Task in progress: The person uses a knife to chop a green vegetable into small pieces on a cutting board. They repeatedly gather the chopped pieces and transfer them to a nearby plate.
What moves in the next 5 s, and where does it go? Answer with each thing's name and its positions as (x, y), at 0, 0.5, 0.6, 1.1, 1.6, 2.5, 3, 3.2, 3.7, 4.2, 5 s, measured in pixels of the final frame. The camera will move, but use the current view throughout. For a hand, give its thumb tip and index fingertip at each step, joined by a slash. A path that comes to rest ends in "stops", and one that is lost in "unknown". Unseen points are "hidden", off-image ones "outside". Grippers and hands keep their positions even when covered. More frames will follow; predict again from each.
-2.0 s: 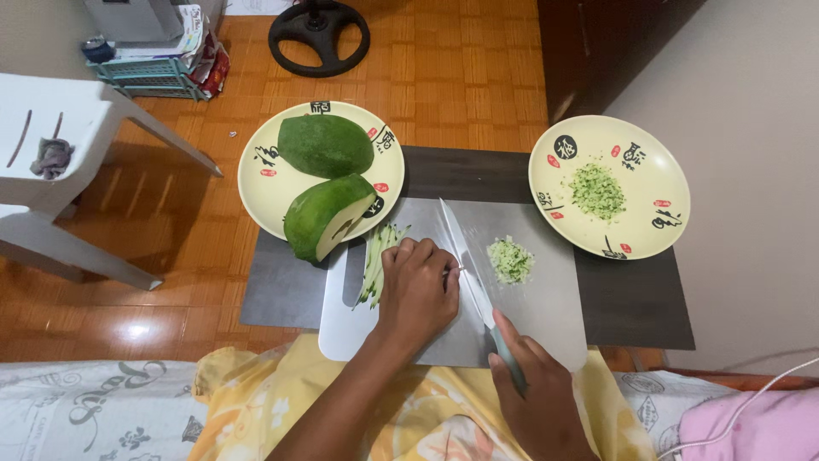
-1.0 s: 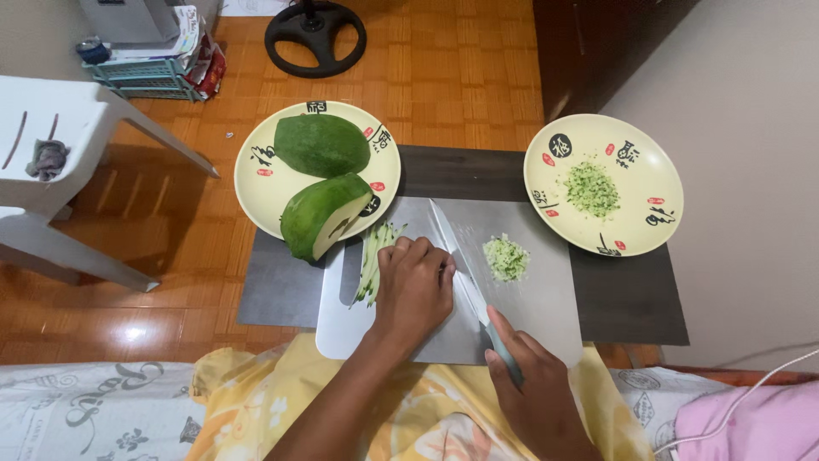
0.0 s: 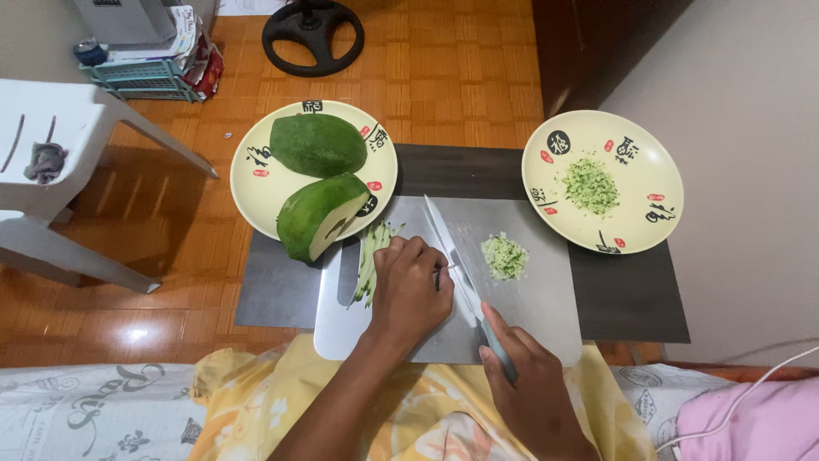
left hand: (443, 274)/(443, 268) (444, 272)/(443, 267) (444, 272)/(444, 267) (444, 272)/(443, 266) (444, 269)/(444, 264) (441, 272)/(441, 266) (444, 266)/(442, 262) (443, 266)/(441, 262) (437, 261)/(443, 248) (443, 262)/(441, 262) (443, 261)/(442, 262)

